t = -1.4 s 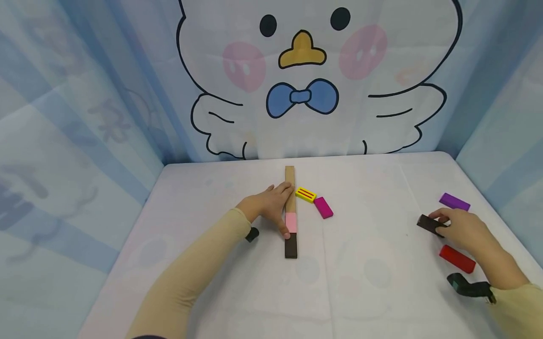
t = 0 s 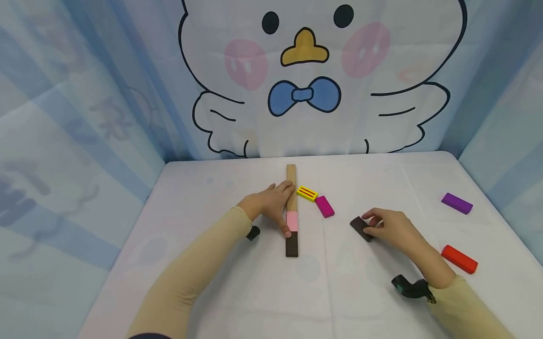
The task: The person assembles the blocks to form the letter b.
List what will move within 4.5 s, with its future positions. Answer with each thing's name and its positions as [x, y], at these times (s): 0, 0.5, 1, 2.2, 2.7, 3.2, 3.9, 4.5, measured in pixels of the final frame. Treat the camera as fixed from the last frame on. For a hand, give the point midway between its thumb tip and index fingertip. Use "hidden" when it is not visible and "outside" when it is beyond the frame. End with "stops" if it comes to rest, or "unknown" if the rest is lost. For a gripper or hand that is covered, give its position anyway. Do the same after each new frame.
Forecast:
dark brown block: [363, 229] [347, 228] [340, 226] [335, 226] stops
red block: [460, 259] [460, 259] [460, 259] [460, 259] [460, 259] [460, 259] [452, 253] [443, 255]
right hand: [364, 224] [350, 222] [342, 222] [339, 221] [339, 221] [373, 230] [441, 248] [438, 254]

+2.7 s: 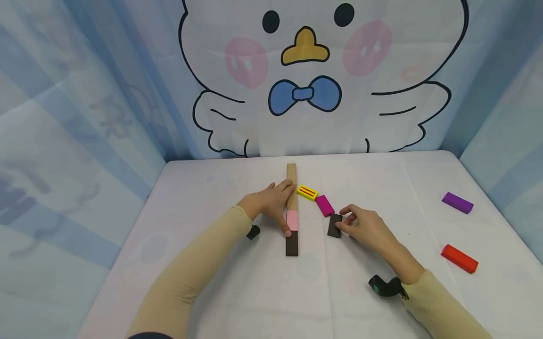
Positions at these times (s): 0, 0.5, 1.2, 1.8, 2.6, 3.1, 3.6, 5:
red block: [460, 259] [460, 259] [453, 252] [443, 255] [375, 259] [334, 257] [313, 251] [305, 250]
right hand: [339, 220] [373, 229] [441, 248] [438, 254] [370, 258] [331, 256] [311, 251] [301, 250]

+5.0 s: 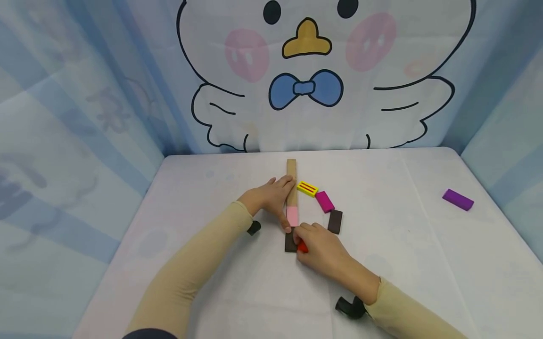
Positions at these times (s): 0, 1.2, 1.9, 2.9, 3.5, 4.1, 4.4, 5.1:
purple block: [458, 200] [457, 199] [434, 217] [387, 236] [356, 249] [339, 246] [338, 245] [335, 239]
right hand: [301, 247] [459, 196] [437, 212] [390, 230] [360, 243] [345, 242] [345, 241] [343, 236]

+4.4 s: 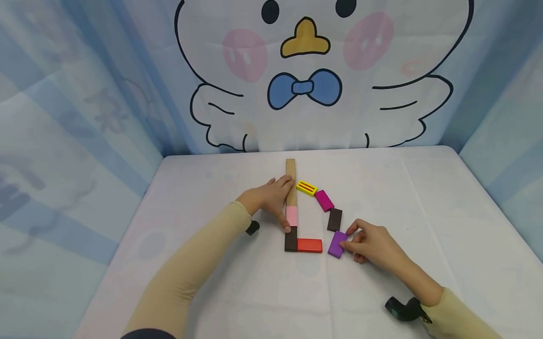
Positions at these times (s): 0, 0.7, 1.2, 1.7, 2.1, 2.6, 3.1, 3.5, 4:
right hand: [344, 240] [342, 235] [340, 231] [331, 205] [333, 202] [343, 209] [342, 208] [331, 194] unknown

